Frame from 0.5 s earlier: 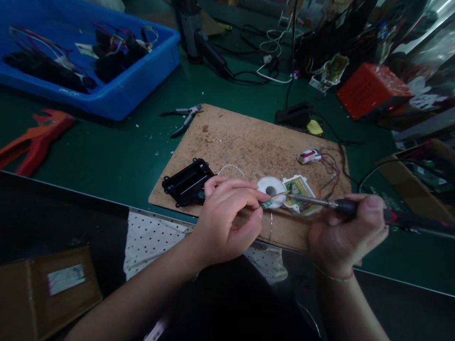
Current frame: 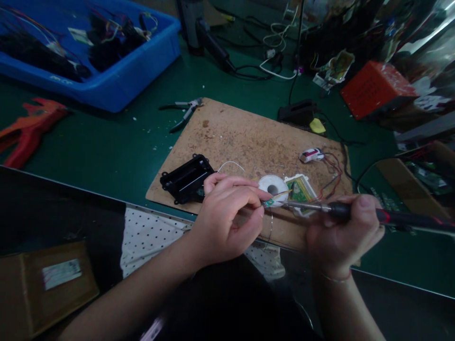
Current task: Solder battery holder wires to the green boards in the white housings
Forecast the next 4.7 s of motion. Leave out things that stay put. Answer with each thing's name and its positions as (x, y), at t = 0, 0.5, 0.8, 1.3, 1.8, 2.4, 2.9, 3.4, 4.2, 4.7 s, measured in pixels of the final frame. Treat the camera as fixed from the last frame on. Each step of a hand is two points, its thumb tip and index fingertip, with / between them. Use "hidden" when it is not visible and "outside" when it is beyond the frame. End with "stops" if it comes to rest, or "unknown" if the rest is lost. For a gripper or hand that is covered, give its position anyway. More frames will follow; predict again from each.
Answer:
black and red soldering iron: (359, 213) (347, 213) (346, 212) (345, 212) (350, 213) (355, 216) (320, 208) (320, 210) stops
left hand: (257, 209)/(259, 214) (258, 208)/(260, 215) (258, 208)/(260, 214) (258, 209)/(260, 214) (257, 208)/(260, 213) (258, 208)/(260, 214) (258, 209)/(259, 216) (229, 189)/(236, 181) (252, 196)/(245, 199) (259, 206)/(260, 210)
right hand: (365, 198)/(342, 207) (343, 198)/(333, 207) (341, 197)/(330, 207) (340, 196)/(328, 206) (348, 197)/(337, 208) (360, 201)/(341, 211) (281, 197)/(306, 175) stops

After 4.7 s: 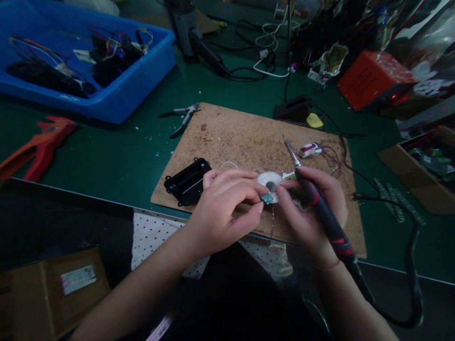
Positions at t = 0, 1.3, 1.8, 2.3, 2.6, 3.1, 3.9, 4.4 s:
black and red soldering iron: (319, 204) (343, 204) (342, 204) (342, 204) (342, 205) (353, 204) (317, 208) (320, 209)
right hand: (279, 190)/(299, 169) (338, 191)/(322, 199) (337, 190)/(320, 199) (336, 191)/(320, 199) (334, 190)/(322, 199) (356, 189)/(334, 199) (275, 193)/(293, 171) (275, 193)/(299, 171)

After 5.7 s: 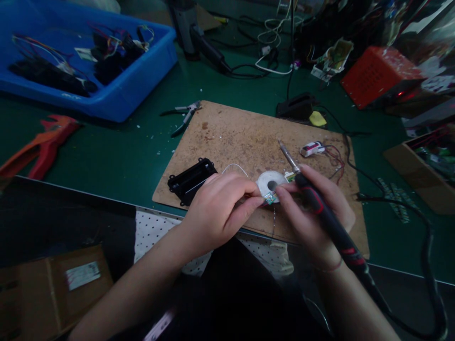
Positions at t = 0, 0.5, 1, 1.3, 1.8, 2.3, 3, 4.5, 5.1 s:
black and red soldering iron: (319, 206) (318, 204) (372, 208) (354, 213) (346, 211) (345, 210) (353, 212) (316, 207) (314, 207)
left hand: (259, 199)/(257, 200) (259, 203)/(259, 209) (257, 203)/(255, 209) (257, 203)/(254, 210) (256, 204)/(254, 209) (257, 203)/(254, 210) (256, 204)/(254, 211) (248, 191)/(250, 192) (253, 202)/(256, 204)
right hand: (278, 192)/(301, 167) (278, 192)/(304, 164) (375, 191)/(352, 189) (349, 196)/(340, 209) (339, 194)/(332, 207) (337, 194)/(331, 209) (352, 196)/(344, 211) (274, 197)/(296, 170) (275, 197)/(294, 171)

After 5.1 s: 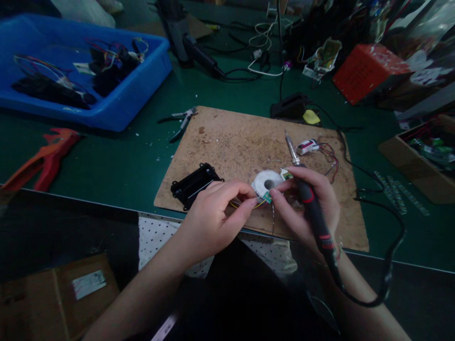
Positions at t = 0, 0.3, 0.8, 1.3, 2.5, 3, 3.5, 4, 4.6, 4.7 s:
black and red soldering iron: (309, 203) (309, 201) (307, 199) hidden (333, 203) (340, 203) (348, 204) (407, 169) (419, 55) (392, 61)
left hand: (251, 202)/(254, 202) (255, 202)/(256, 206) (260, 206)/(260, 210) (254, 204)/(258, 207) (256, 202)/(256, 206) (256, 202)/(256, 207) stops

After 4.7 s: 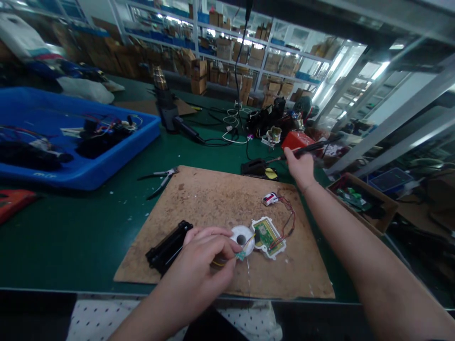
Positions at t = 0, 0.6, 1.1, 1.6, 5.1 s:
black and red soldering iron: (304, 151) (272, 158) stops
black battery holder with wires: (169, 247) (187, 261) (184, 255) (180, 217) hidden
white housing with green board and wires: (269, 237) (269, 237) (267, 228) (216, 164) hidden
left hand: (230, 258)/(232, 267) (214, 271)/(216, 238) (210, 238)/(203, 246) (179, 173)/(185, 177) unknown
right hand: (286, 148)/(286, 158) (289, 221)/(284, 202) (293, 213)/(292, 211) (219, 136)/(231, 157) unknown

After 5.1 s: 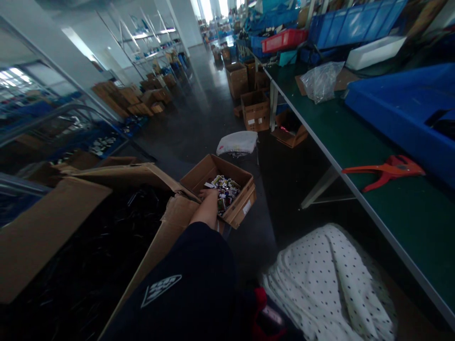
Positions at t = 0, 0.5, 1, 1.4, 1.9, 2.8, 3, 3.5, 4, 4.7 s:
white housing with green board and wires: hidden hidden (256, 130) outside outside outside outside outside outside outside

